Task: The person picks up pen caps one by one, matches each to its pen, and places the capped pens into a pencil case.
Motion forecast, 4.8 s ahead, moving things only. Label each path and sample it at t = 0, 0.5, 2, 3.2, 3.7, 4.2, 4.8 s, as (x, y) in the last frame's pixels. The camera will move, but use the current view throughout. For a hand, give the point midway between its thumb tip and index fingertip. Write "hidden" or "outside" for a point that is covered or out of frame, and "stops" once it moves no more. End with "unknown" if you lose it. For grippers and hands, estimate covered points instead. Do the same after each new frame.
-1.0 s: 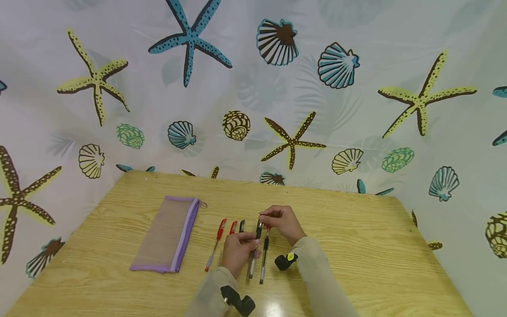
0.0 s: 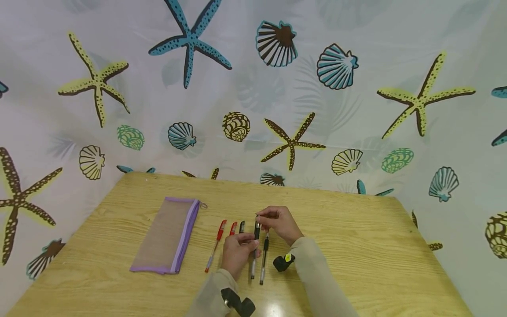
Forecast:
black gel pen: (255, 249) (255, 248) (250, 246) (247, 248) (246, 248) (247, 243) (247, 243)
right hand: (258, 214) (257, 214) (255, 215) (250, 220) (251, 218) (260, 211) (274, 208)

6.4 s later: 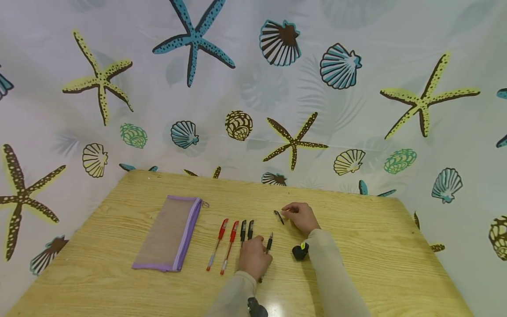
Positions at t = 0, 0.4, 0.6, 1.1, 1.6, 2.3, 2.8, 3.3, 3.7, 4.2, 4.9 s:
right hand: (282, 209) (281, 208) (281, 208) (278, 213) (279, 217) (281, 213) (279, 210) (278, 209) (277, 209) (274, 210) (271, 212)

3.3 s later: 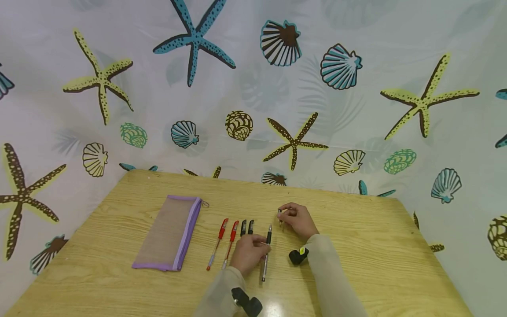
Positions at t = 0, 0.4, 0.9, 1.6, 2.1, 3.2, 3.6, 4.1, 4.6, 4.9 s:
clear pen cap with black clip: (281, 211) (279, 212) (274, 214) (270, 219) (267, 220) stops
right hand: (278, 209) (277, 209) (274, 210) (271, 212) (268, 213) (266, 215) stops

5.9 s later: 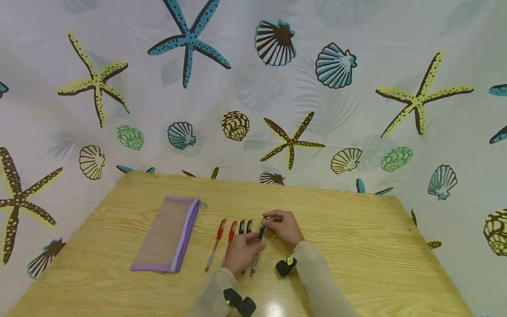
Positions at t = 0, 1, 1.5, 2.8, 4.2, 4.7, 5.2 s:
left hand: (264, 234) (266, 244) (266, 239) (259, 232) (199, 212) (192, 216) (191, 226)
right hand: (263, 215) (261, 219) (260, 219) (260, 219) (247, 216) (237, 219) (228, 225)

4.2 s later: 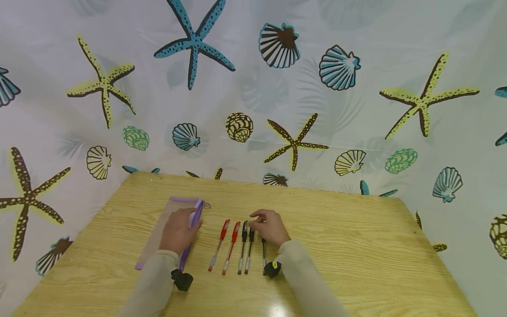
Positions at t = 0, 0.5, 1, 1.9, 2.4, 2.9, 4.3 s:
left hand: (203, 212) (196, 216) (195, 226) (193, 229) (193, 225) (193, 223) (190, 221)
right hand: (250, 216) (241, 220) (232, 225) (227, 228) (226, 233) (225, 233) (222, 227)

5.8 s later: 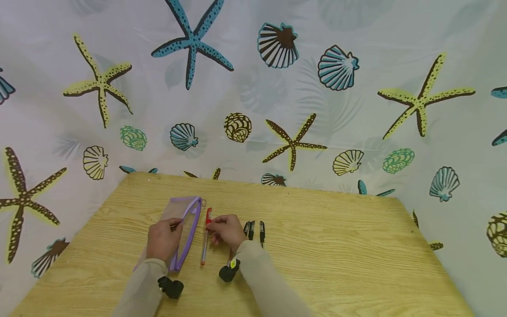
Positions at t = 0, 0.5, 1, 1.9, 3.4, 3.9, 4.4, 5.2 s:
red gel pen: (206, 237) (199, 237) (193, 236) (189, 237) hidden hidden hidden hidden
right hand: (210, 221) (204, 221) (199, 221) (195, 221) (205, 221) (212, 218) (223, 218) (234, 221)

